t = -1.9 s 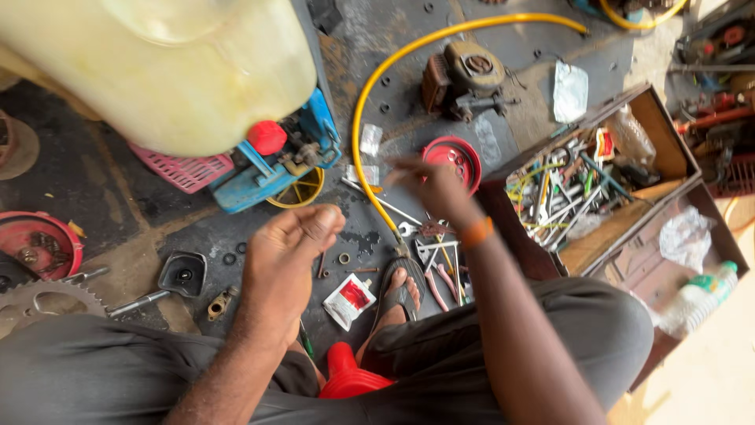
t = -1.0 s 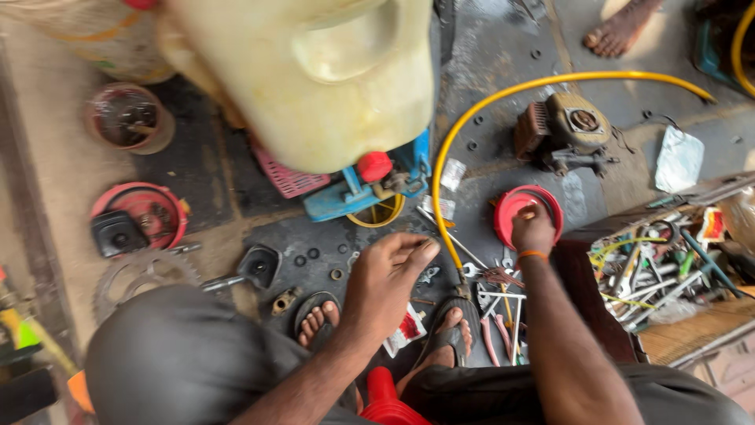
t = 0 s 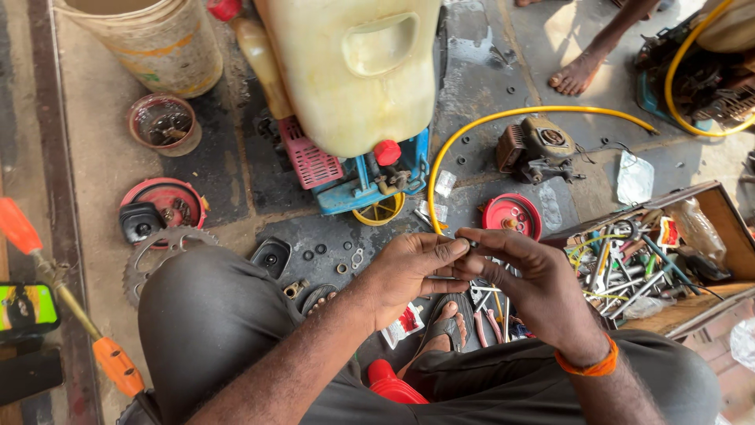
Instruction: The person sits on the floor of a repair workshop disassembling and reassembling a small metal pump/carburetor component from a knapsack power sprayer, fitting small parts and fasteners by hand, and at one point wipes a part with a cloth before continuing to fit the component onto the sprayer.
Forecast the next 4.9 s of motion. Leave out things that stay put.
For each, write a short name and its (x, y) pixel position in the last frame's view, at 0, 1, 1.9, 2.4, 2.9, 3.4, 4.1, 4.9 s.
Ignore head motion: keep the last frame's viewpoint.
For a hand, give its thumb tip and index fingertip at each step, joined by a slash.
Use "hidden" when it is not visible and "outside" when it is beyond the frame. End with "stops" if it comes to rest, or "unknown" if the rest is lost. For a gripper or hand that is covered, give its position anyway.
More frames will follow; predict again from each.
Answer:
small brass pump fitting: (462, 246) (476, 258) (476, 252) (473, 240) (467, 245) hidden hidden hidden
short dark metal bushing: (402, 270) (402, 270) (402, 270) (402, 270) (402, 270) (402, 270) (412, 261) (432, 244)
left hand: (456, 245)/(470, 259) (476, 265)/(472, 252) (485, 261)/(472, 247) (467, 237)/(482, 250) (461, 245)/(459, 247) (390, 161)/(394, 163) (361, 148)/(373, 157) (432, 214)/(424, 217)
right hand: (476, 263)/(464, 236) (488, 268)/(489, 259) (489, 264)/(496, 251) (480, 260)/(487, 237) (463, 259)/(469, 232) (424, 228)/(432, 221) (388, 263)/(390, 260) (444, 258)/(437, 236)

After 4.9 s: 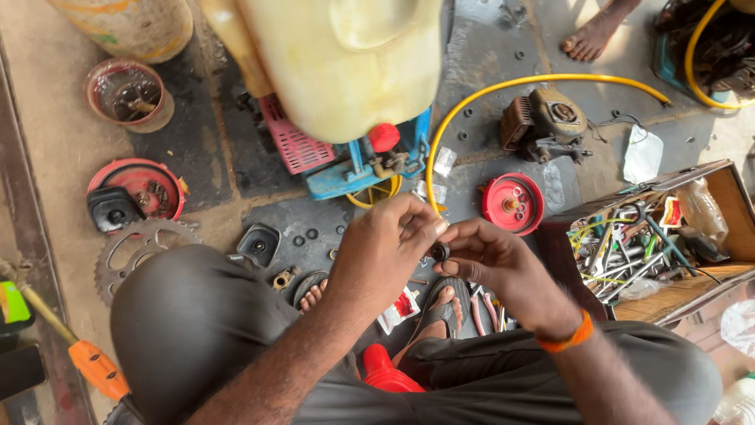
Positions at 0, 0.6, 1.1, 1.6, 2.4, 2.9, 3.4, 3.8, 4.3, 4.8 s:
short dark metal bushing: (439, 251) (474, 246) (471, 244) hidden hidden (444, 276) (437, 287) (439, 283) (439, 281) (440, 287)
left hand: (442, 224)/(431, 225) (456, 253)/(453, 242) (466, 253)/(456, 244) (456, 248)/(454, 251) (440, 201)/(442, 217) (444, 209)/(492, 229) (442, 214)/(493, 238) (447, 222)/(488, 236) (439, 209)/(481, 227) (451, 211)/(481, 238)
right hand: (452, 268)/(445, 242) (468, 264)/(476, 233) (471, 266)/(472, 234) (463, 268)/(462, 237) (483, 257)/(482, 240) (479, 281)/(482, 254) (459, 285)/(474, 265) (471, 271)/(489, 255) (471, 278)/(469, 247) (462, 291)/(458, 261)

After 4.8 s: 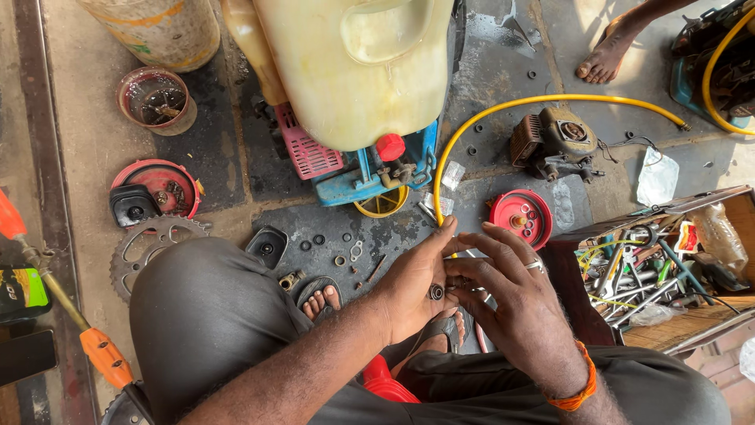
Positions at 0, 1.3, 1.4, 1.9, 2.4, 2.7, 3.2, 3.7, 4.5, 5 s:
left hand: (452, 219)/(481, 247) (479, 260)/(482, 263) (479, 256)/(481, 257) (478, 258)/(482, 257) (470, 249)/(470, 249) (480, 249)/(479, 250) (467, 242)/(466, 238) (462, 236)/(462, 235) (465, 243)/(464, 246) (463, 242)/(462, 245)
right hand: (459, 299)/(456, 268) (497, 281)/(497, 265) (497, 278)/(497, 263) (519, 270)/(512, 263) (534, 256)/(527, 256) (506, 265)/(502, 260) (482, 254)/(479, 241) (484, 247)/(483, 239) (538, 254)/(522, 254) (538, 252)/(526, 252)

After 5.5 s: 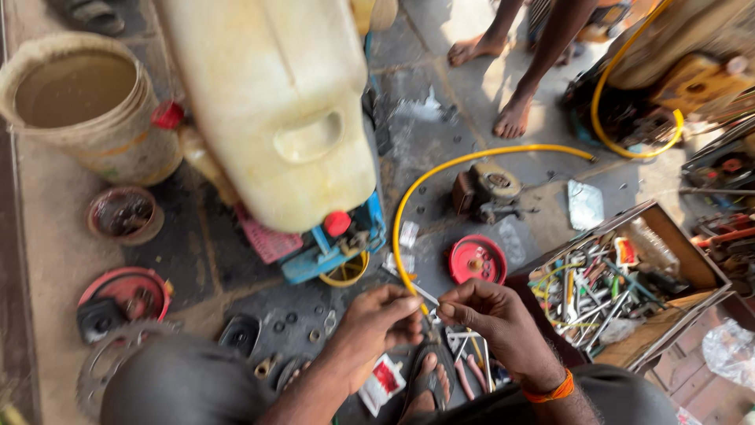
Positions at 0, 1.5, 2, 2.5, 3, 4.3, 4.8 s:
small brass pump fitting: hidden hidden (408, 285) (406, 288) (418, 306) (396, 291) (404, 294)
short dark metal bushing: hidden hidden hidden hidden (397, 336) (385, 325) hidden
left hand: (411, 300)/(415, 304) (401, 285)/(419, 281) (396, 284)/(414, 274) (394, 292)/(409, 283) (409, 303)/(421, 301) (390, 289)/(405, 283) (393, 290)/(410, 283)
right hand: (453, 309)/(447, 306) (417, 306)/(422, 285) (397, 315)/(396, 302) (399, 338)/(392, 319) (428, 309)/(419, 300) (419, 319)/(423, 304) (421, 314)/(420, 296)

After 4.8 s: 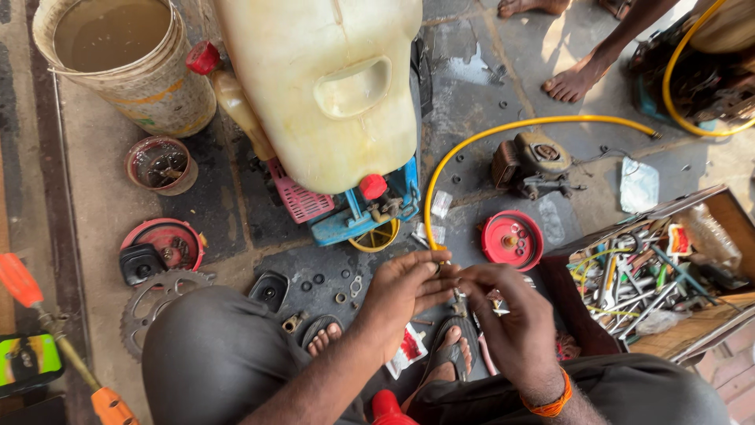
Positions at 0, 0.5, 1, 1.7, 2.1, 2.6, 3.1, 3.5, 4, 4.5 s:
small brass pump fitting: (441, 268) (438, 271) (442, 276) (447, 263) (447, 260) (452, 281) (447, 274) (408, 220) (384, 222) (395, 219)
left hand: (431, 263)/(448, 257) (425, 270)/(447, 262) (435, 266)/(455, 271) (435, 257)/(453, 267) (433, 256)/(453, 264) (440, 278)/(456, 283) (432, 272)/(446, 282) (405, 233)/(409, 226) (386, 231)/(387, 227) (399, 222)/(395, 222)
right hand: (462, 292)/(463, 274) (441, 299)/(438, 272) (446, 289)/(452, 277) (455, 296)/(455, 271) (429, 330)/(414, 307) (460, 285)/(458, 269) (451, 289)/(452, 261) (537, 240)/(539, 225) (523, 250)/(528, 245) (512, 244)/(524, 242)

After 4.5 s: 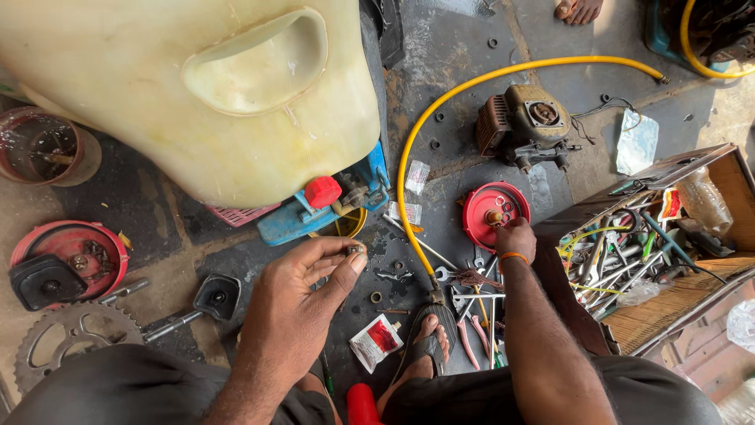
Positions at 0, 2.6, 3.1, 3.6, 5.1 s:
small brass pump fitting: (354, 250) hidden hidden (325, 314) (413, 310)
right hand: (496, 223)/(510, 219) (351, 64)/(359, 65) (486, 230)/(493, 232) (477, 341)/(457, 325) (425, 335)/(427, 297)

